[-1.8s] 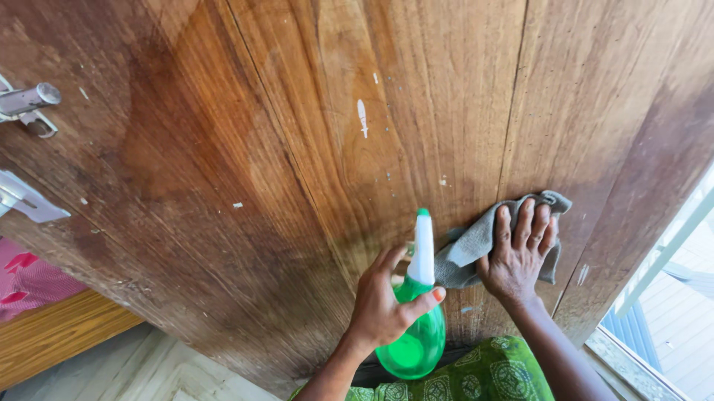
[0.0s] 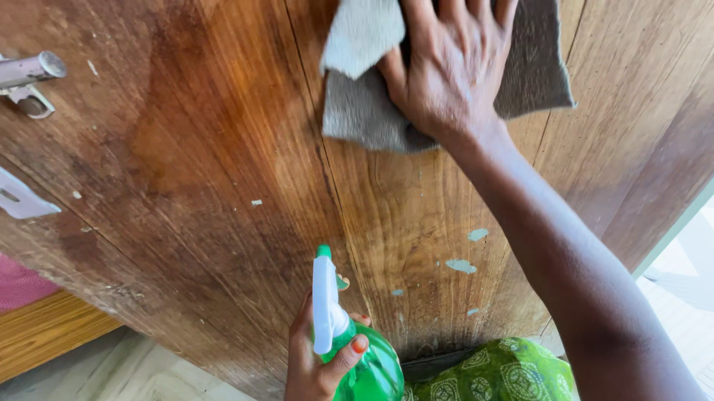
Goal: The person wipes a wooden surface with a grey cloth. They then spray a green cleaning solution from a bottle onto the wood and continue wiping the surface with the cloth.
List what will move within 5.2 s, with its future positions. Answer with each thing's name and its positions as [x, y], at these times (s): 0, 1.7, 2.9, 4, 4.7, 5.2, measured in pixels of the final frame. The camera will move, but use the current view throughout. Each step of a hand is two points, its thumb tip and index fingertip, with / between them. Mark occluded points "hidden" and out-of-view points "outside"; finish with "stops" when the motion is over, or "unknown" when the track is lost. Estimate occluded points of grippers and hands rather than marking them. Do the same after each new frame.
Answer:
grey cloth: [441, 69] [478, 49] [432, 260] [458, 285] [328, 293] [409, 239]
green spray bottle: [355, 348] [349, 348] [407, 356] [371, 351] [319, 366] [317, 387]
left hand: [363, 340]/[338, 279] [363, 343]/[337, 289] [425, 348]/[397, 292] [392, 332]/[358, 286] [322, 337]/[308, 302] [326, 362]/[302, 318]
right hand: [381, 36]/outside [443, 18]/outside [395, 272]/[407, 236] [441, 287]/[459, 257] [317, 320]/[297, 294] [391, 240]/[398, 202]

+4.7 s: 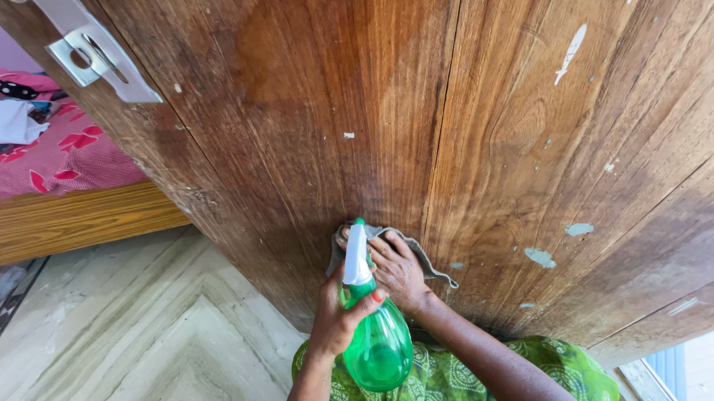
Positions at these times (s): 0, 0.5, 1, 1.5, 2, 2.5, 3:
grey cloth: [385, 254] [491, 221] [535, 239] [393, 243] [475, 247] [600, 272] [616, 277]
green spray bottle: [373, 321] [368, 339] [384, 339] [363, 337] [431, 347] [565, 316] [630, 297]
left hand: [383, 294]/[372, 257] [384, 319]/[364, 271] [402, 325]/[386, 276] [377, 330]/[364, 281] [456, 339]/[433, 278] [617, 313]/[583, 247] [698, 287]/[649, 218]
right hand: [368, 276]/[354, 246] [469, 218]/[491, 179] [515, 227]/[580, 198] [360, 255]/[367, 221] [447, 250]/[471, 219] [546, 269]/[594, 251] [550, 260]/[590, 244]

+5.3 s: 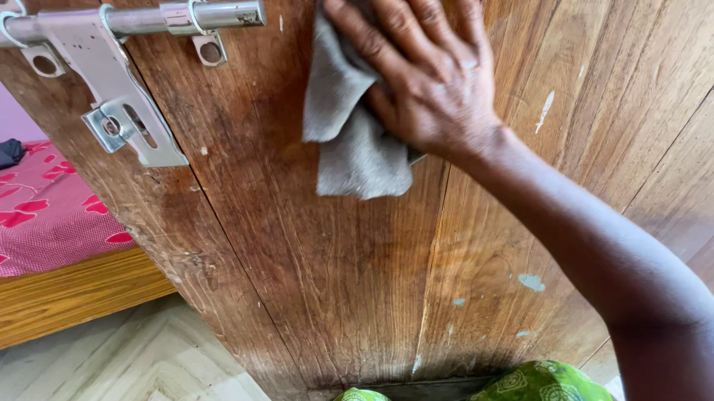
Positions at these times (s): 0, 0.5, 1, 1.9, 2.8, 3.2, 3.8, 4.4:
grey cloth: [363, 106] [465, 88] [563, 72] [542, 74] [530, 72] stops

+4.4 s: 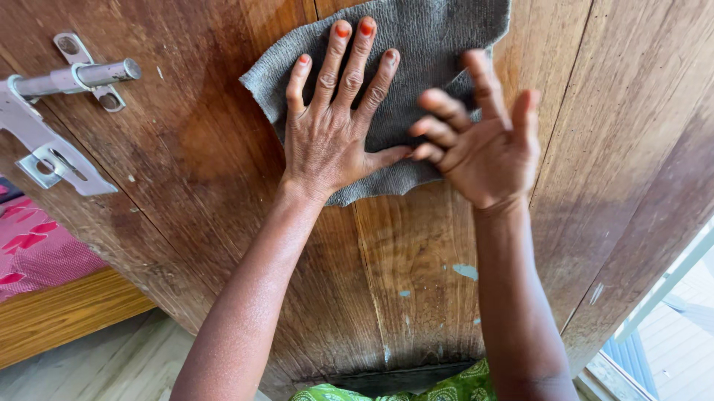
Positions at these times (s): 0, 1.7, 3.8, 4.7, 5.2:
grey cloth: [385, 91] [560, 92] [397, 116] [384, 161] [375, 159]
left hand: [417, 145]/[391, 51] [556, 60]/[545, 4] [315, 112]/[304, 83] [308, 180]/[311, 172] [305, 184]/[296, 169]

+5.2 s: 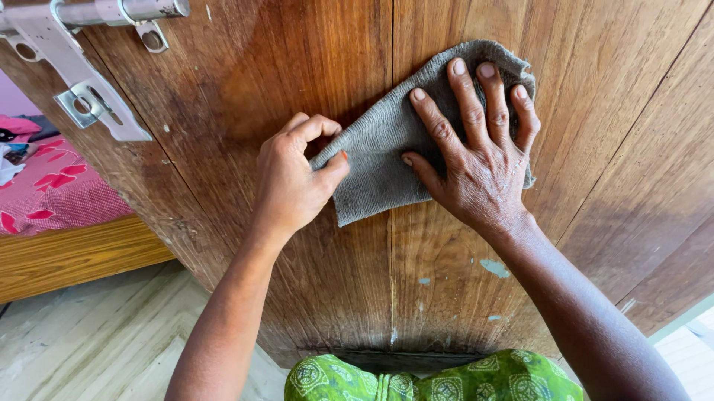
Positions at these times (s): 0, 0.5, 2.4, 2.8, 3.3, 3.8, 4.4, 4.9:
grey cloth: [424, 136] [414, 135] [377, 101] [382, 222] [343, 127] [295, 99] [322, 218] [312, 79]
left hand: [346, 154]/[339, 136] [321, 124]/[307, 113] [396, 138]/[346, 72] [390, 269]/[359, 224] [343, 170]/[308, 120] [285, 105]/[241, 60] [332, 243]/[301, 208] [305, 91]/[254, 41]
right hand: [404, 155]/[418, 94] [405, 153]/[419, 95] [387, 115]/[399, 59] [384, 256]/[381, 223] [345, 154]/[332, 108] [302, 112]/[298, 63] [337, 252]/[328, 216] [337, 75]/[327, 38]

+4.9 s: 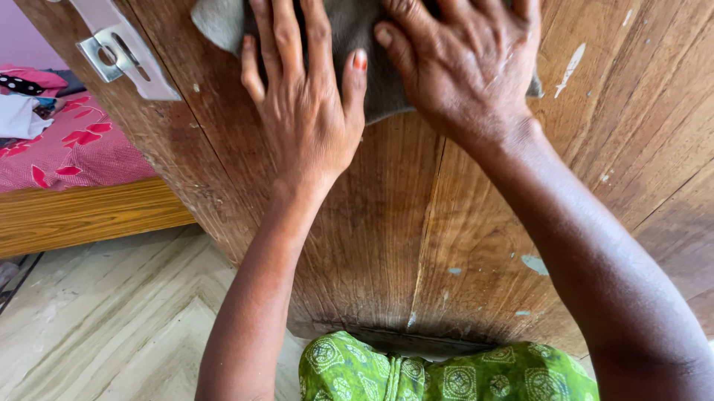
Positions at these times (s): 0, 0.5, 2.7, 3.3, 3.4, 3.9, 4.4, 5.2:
grey cloth: [368, 39] [498, 49] [554, 55] [490, 195] [492, 195] [564, 58] [556, 72] [494, 217]
left hand: [358, 53]/outside [505, 7]/outside [565, 50]/outside [483, 237]/[477, 194] [485, 234]/[481, 189] [545, 87]/[567, 22] [481, 27]/outside [433, 170]/[427, 153]
right hand: [398, 34]/outside [547, 25]/outside [597, 27]/outside [496, 229]/[520, 189] [496, 228]/[519, 186] [560, 62]/outside [640, 63]/outside [580, 163]/[594, 146]

